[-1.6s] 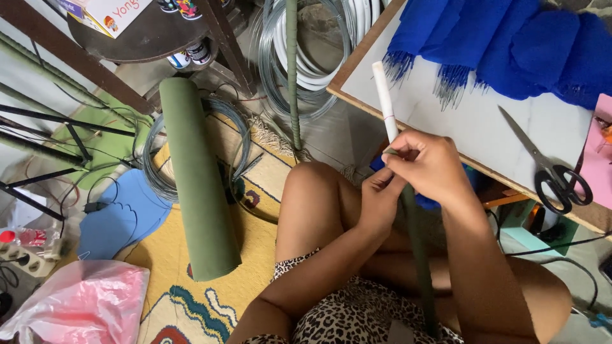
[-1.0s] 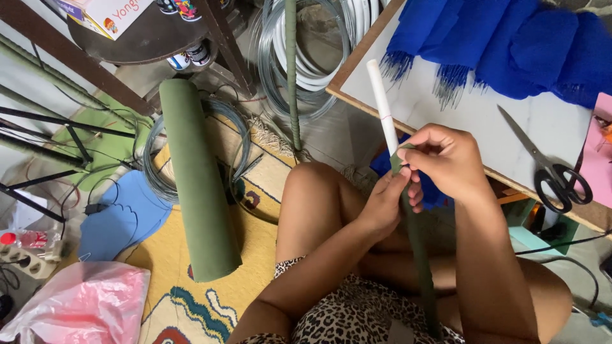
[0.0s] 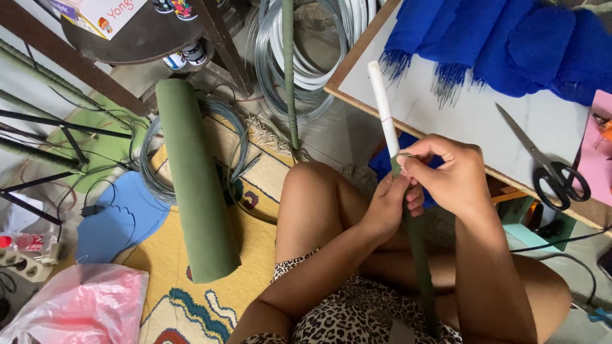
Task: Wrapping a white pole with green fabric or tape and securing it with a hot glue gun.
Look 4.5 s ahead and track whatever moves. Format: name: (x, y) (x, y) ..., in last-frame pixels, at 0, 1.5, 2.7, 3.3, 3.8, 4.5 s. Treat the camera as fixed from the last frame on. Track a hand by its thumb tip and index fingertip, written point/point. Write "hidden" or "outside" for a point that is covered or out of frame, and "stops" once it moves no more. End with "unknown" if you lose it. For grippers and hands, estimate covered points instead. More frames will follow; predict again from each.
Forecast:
white pole wrapped in green: (408, 199) (403, 196) (393, 193) stops
left hand: (409, 170)/(411, 181) (382, 164)/(410, 183) (387, 165)/(403, 185) (374, 159)/(392, 171) (373, 165)/(386, 163) (387, 171)/(391, 160)
right hand: (406, 163)/(400, 157) (408, 155)/(412, 154) (397, 161)/(402, 164) (383, 154)/(392, 158) (385, 155)/(392, 157) (383, 155)/(388, 155)

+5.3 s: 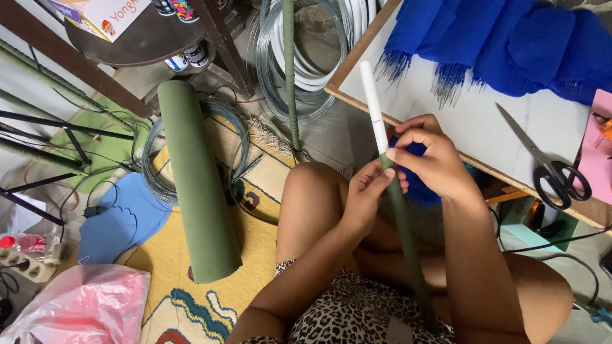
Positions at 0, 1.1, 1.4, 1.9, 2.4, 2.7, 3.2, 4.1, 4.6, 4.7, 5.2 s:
white pole wrapped in green: (397, 196) (385, 202) (388, 199) (386, 197) (382, 198) (378, 198) (377, 201) stops
orange hot glue gun: (607, 130) outside outside (594, 172) (457, 182) (445, 183) (435, 190) (427, 195) stops
left hand: (386, 169)/(394, 163) (366, 161)/(380, 163) (370, 162)/(383, 162) (366, 163)/(383, 164) (362, 165)/(379, 168) (358, 168)/(378, 167) (358, 177)/(376, 173) (364, 185)/(378, 180) stops

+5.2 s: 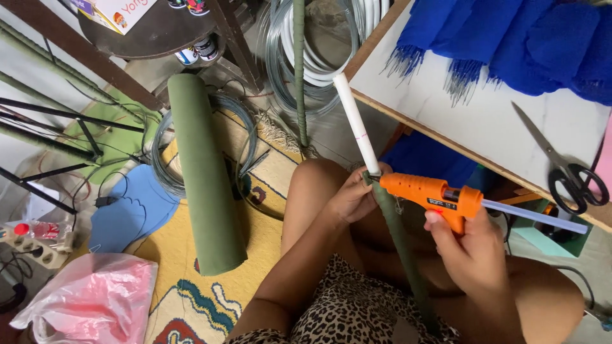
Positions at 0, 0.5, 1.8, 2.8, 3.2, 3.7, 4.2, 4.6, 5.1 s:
orange hot glue gun: (435, 195) (436, 197) (428, 192) (441, 206) (439, 205) (435, 205) (453, 208) outside outside
right hand: (434, 220)/(441, 208) (436, 224)/(441, 211) (429, 219)/(441, 204) (439, 229)/(448, 211) (437, 229)/(443, 211) (433, 230)/(437, 212) (451, 235)/(463, 217) outside outside

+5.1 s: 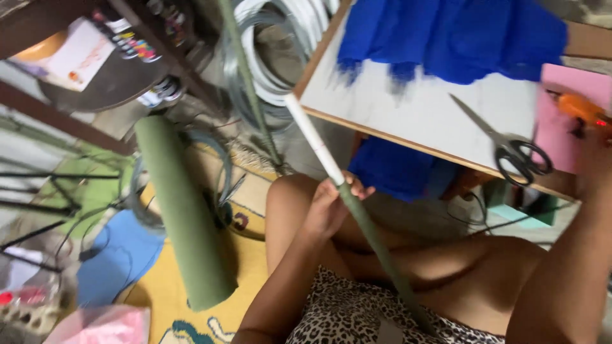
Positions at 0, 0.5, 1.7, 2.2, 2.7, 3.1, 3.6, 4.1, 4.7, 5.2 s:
left hand: (337, 187)/(350, 182) (332, 197)/(349, 193) (337, 193)/(353, 191) (336, 193)/(352, 190) (338, 193)/(350, 190) (338, 193)/(350, 189) (334, 190)/(349, 189) (341, 191)/(350, 189) (341, 192)/(350, 188) (320, 184)/(352, 190)
right hand: (589, 122)/(593, 129) (369, 247)/(351, 246) (362, 247)/(353, 240) stops

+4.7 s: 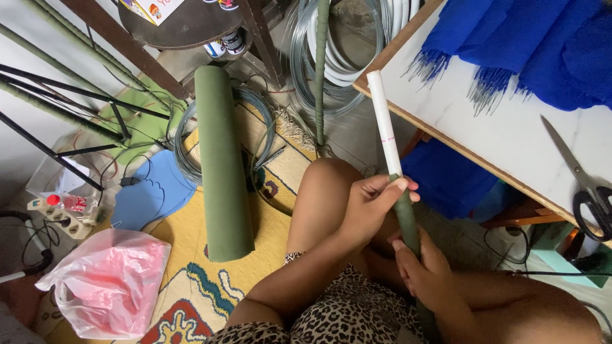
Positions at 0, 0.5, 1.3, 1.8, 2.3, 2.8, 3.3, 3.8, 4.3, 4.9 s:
white pole wrapped in green: (404, 206) (404, 207) (401, 207) (405, 208) (405, 208) (402, 209) (398, 209) (389, 213) (385, 210) (382, 203)
left hand: (401, 187)/(412, 186) (384, 172)/(414, 188) (397, 180)/(408, 190) (395, 180)/(418, 183) (405, 185)/(412, 185) (387, 177)/(416, 181) (379, 179)/(412, 185) (382, 177)/(393, 188) (375, 170)/(389, 176) (368, 163)/(385, 178)
right hand: (399, 246)/(393, 239) (400, 246)/(392, 241) (397, 249)/(388, 243) (400, 248)/(395, 230) (400, 247)/(394, 241) (397, 248)/(391, 233) (395, 247)/(392, 244) (386, 240)/(384, 244) (383, 235)/(379, 238) (385, 236)/(377, 239)

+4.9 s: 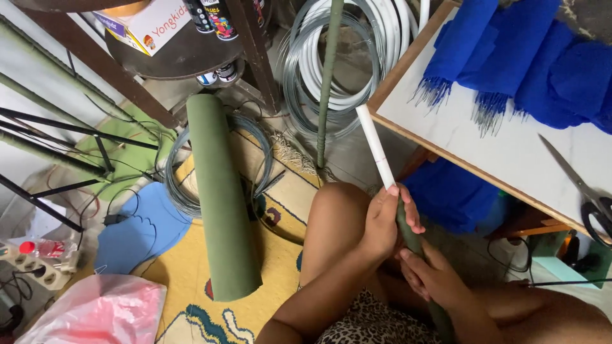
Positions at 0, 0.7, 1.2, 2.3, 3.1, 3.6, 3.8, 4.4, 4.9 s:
left hand: (391, 186)/(407, 199) (396, 188)/(426, 184) (385, 186)/(425, 189) (390, 188)/(417, 197) (404, 190)/(412, 200) (405, 191)/(417, 186) (388, 187)/(415, 179) (381, 190)/(416, 192) (389, 192)/(410, 192)

